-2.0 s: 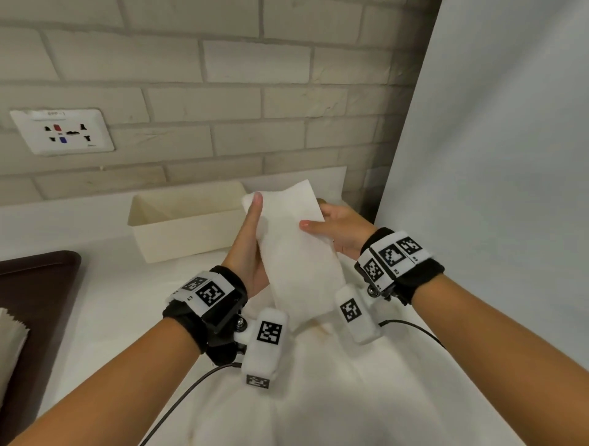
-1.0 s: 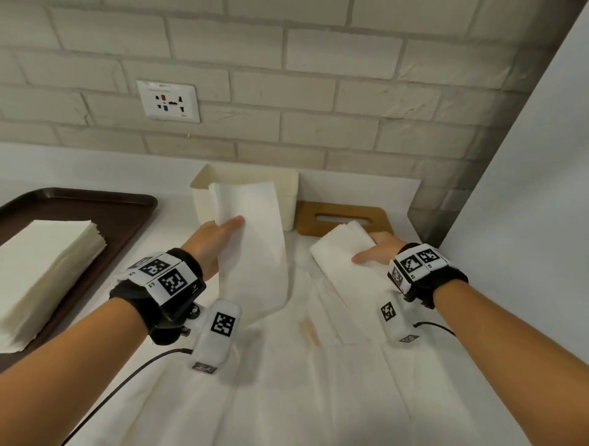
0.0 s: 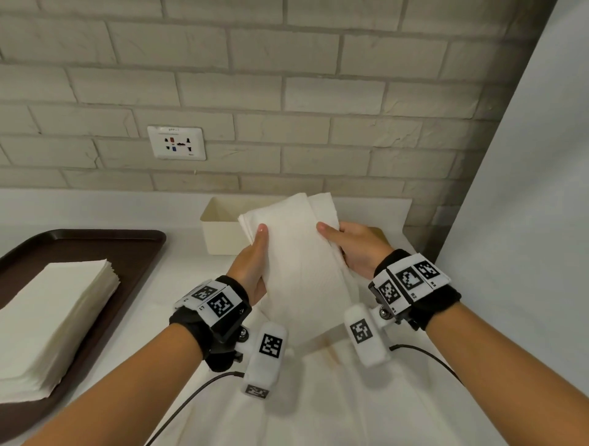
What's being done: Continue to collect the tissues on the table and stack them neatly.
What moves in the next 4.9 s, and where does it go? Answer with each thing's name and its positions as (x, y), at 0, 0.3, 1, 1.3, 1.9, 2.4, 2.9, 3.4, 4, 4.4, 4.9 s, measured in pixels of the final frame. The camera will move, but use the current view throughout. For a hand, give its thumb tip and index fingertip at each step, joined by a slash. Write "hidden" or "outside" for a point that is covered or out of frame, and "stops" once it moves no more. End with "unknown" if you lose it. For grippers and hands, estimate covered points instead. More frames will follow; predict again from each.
stack of white tissues: (296, 265) (276, 277) (293, 267) (363, 275) (354, 273) (347, 285) (367, 290) (370, 293) (333, 265) (330, 274) (339, 278)
white tissue: (329, 230) (333, 250) hidden hidden hidden hidden hidden hidden hidden hidden hidden
white tissue: hidden hidden hidden hidden (469, 417) (477, 376) (381, 298) hidden hidden hidden hidden
white tissue: hidden hidden hidden hidden hidden hidden hidden hidden (429, 355) (426, 337) (416, 261)
left hand: (265, 226)/(286, 240) (242, 232)/(265, 246) (274, 215)/(305, 232) (364, 257)/(365, 251) (351, 252)/(352, 251) (342, 254)/(344, 258) (372, 242)/(396, 255) (369, 250)/(375, 256) (325, 229)/(328, 238) (325, 238)/(327, 248) (333, 241)/(343, 250)
right hand: (316, 227)/(309, 233) (339, 216)/(335, 218) (301, 228)/(303, 228) (379, 237)/(383, 245) (466, 385)/(499, 381) (468, 344)/(481, 338) (381, 263)/(388, 236) (369, 263)/(375, 242) (425, 344)/(459, 337) (428, 342)/(446, 328) (431, 230)/(433, 215)

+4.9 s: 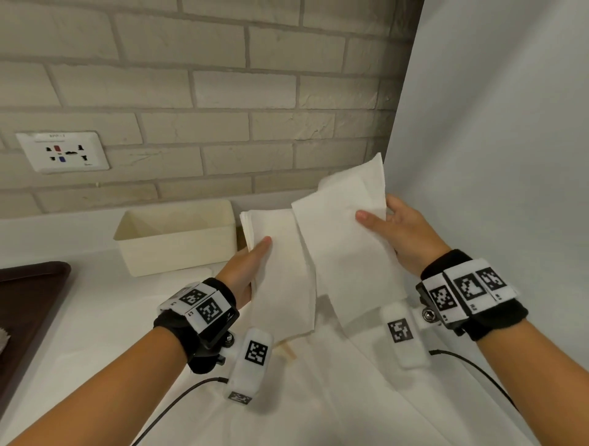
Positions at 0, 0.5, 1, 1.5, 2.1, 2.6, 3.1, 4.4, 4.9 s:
stack of white tissues: (281, 274) (283, 271) (275, 267) (282, 261) (253, 267) (240, 302) (235, 295) (254, 256) (254, 253)
white tissue: (348, 244) (296, 252) (327, 208) hidden hidden hidden hidden hidden hidden
left hand: (269, 238)/(281, 245) (244, 213)/(286, 227) (247, 226)/(264, 239) (238, 208)/(280, 222) (250, 261)/(240, 254) (200, 324)/(197, 310) (199, 314)/(193, 296) (231, 241)/(220, 230) (249, 248)/(237, 230)
right hand: (356, 212)/(356, 199) (296, 233)/(298, 221) (344, 177)/(339, 188) (283, 219)/(278, 219) (251, 234)/(248, 223) (278, 296)/(273, 288) (267, 296)/(262, 281) (253, 270)/(255, 255) (249, 258)/(253, 237)

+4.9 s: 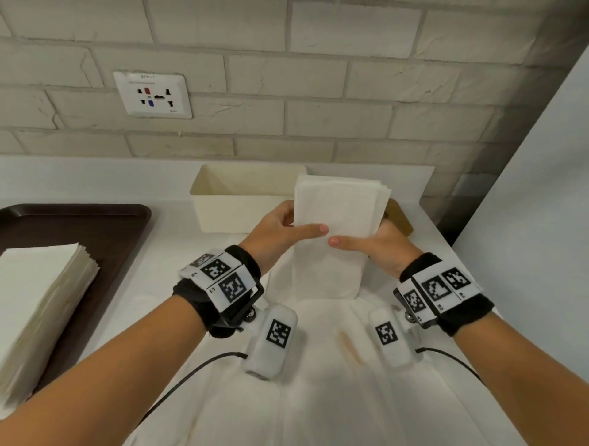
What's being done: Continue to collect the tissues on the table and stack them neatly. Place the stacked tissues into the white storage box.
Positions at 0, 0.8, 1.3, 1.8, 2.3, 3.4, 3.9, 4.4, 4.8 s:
stack of white tissues: (333, 235) (322, 266) (320, 258) (313, 261) (313, 259) (265, 135) (255, 186) (255, 192) hidden
left hand: (329, 230)/(316, 205) (285, 261)/(285, 247) (294, 263)/(287, 259) (286, 265)/(280, 252) (285, 259)/(281, 246) (241, 136)/(231, 134) (218, 182)/(212, 176) (226, 192)/(215, 179) (287, 185)/(279, 173)
right hand: (327, 241)/(333, 216) (362, 275)/(359, 258) (352, 270)/(347, 245) (346, 270)/(343, 250) (345, 272)/(339, 250) (297, 122)/(303, 113) (287, 177)/(294, 167) (282, 178)/(291, 168) (400, 250)/(408, 246)

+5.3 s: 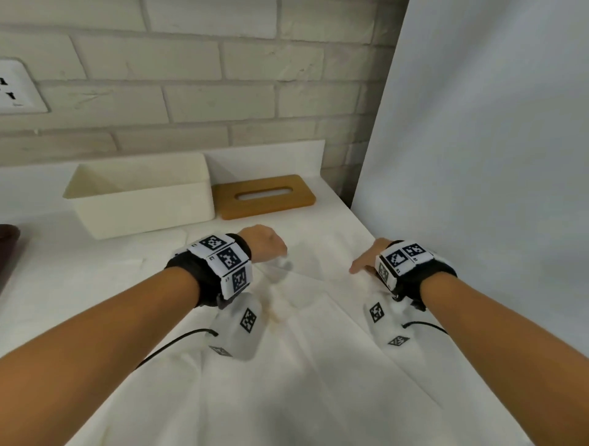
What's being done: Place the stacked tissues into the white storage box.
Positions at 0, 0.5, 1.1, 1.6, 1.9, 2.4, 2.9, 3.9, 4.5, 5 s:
second stack of white tissues: (336, 271) (308, 244) (284, 293) (290, 315) (254, 311) (252, 311) (227, 283) (173, 297) (206, 285) (151, 262)
white tissue: hidden hidden hidden hidden (320, 336) (267, 292) hidden hidden hidden hidden
stained white tissue: hidden hidden hidden hidden hidden hidden hidden (253, 336) (175, 308) hidden
left hand: (286, 248)/(282, 247) (311, 208)/(313, 211) (273, 259)/(279, 258) (268, 304)/(274, 302) (218, 308)/(228, 300) (212, 281)/(231, 281) (164, 238)/(204, 249) (102, 278)/(117, 282) (83, 227)/(151, 241) (95, 242)/(113, 239)
right hand: (354, 272)/(360, 263) (317, 233)/(324, 218) (285, 283)/(266, 288) (289, 311)/(308, 269) (324, 349)/(358, 320) (275, 262)/(264, 251) (196, 269)/(198, 260) (238, 325)/(252, 301) (164, 267)/(170, 263) (224, 281)/(245, 274)

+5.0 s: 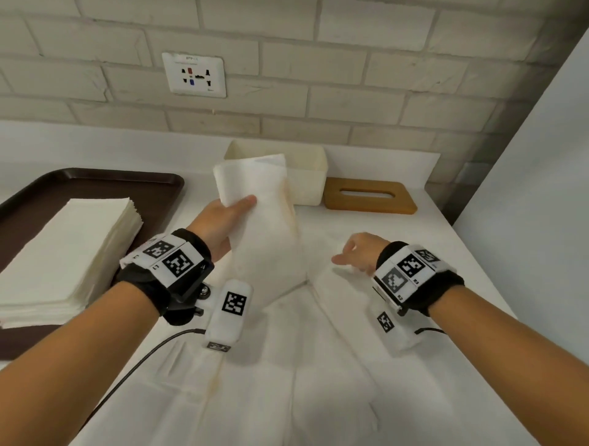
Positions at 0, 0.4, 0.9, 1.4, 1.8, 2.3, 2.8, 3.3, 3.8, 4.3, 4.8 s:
second stack of white tissues: (262, 228) (240, 227) (266, 238) (306, 241) (280, 228) (243, 226) (256, 233) (291, 230) (340, 224) (335, 231) (313, 220)
white tissue: (345, 285) (339, 280) (326, 215) (311, 236) hidden hidden hidden hidden hidden hidden hidden
white tissue: hidden hidden hidden hidden (350, 289) (341, 277) (353, 265) (369, 204) (364, 217) hidden hidden
left hand: (256, 197)/(261, 198) (232, 198)/(239, 199) (263, 198)/(274, 200) (266, 164)/(318, 193) (276, 194)/(280, 196) (239, 197)/(239, 198) (249, 200)/(250, 205) (289, 184)/(304, 190) (298, 190)/(318, 196) (299, 181)/(330, 192) (308, 186)/(316, 191)
right hand: (329, 256)/(344, 256) (335, 275)/(353, 257) (335, 193)/(335, 161) (309, 208)/(312, 199) (322, 234)/(330, 229) (335, 272)/(358, 259) (363, 251)/(366, 244) (361, 184)/(355, 178) (344, 194)/(335, 188) (334, 199)/(326, 193) (318, 181)/(334, 157)

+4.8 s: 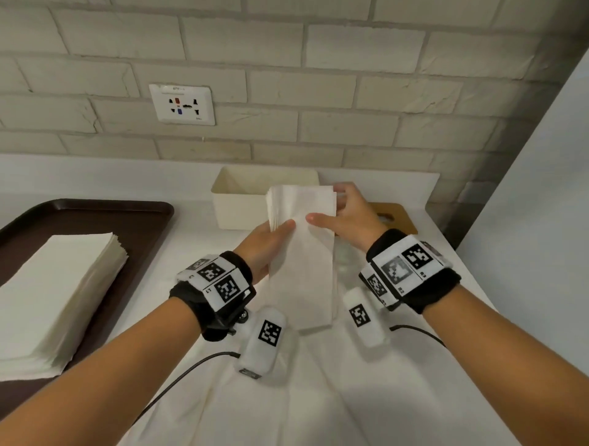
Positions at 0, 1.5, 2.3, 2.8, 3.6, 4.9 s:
second stack of white tissues: (302, 256) (335, 243) (338, 251) (340, 247) (340, 252) (398, 230)
left hand: (295, 220)/(305, 223) (298, 239)/(303, 229) (314, 256)/(308, 247) (315, 252)/(306, 243) (321, 255)/(310, 242) (399, 215)/(393, 201)
right hand: (306, 215)/(323, 186) (373, 235)/(368, 227) (361, 256)/(366, 243) (368, 252)/(368, 244) (366, 260)/(360, 244) (391, 242)/(395, 219)

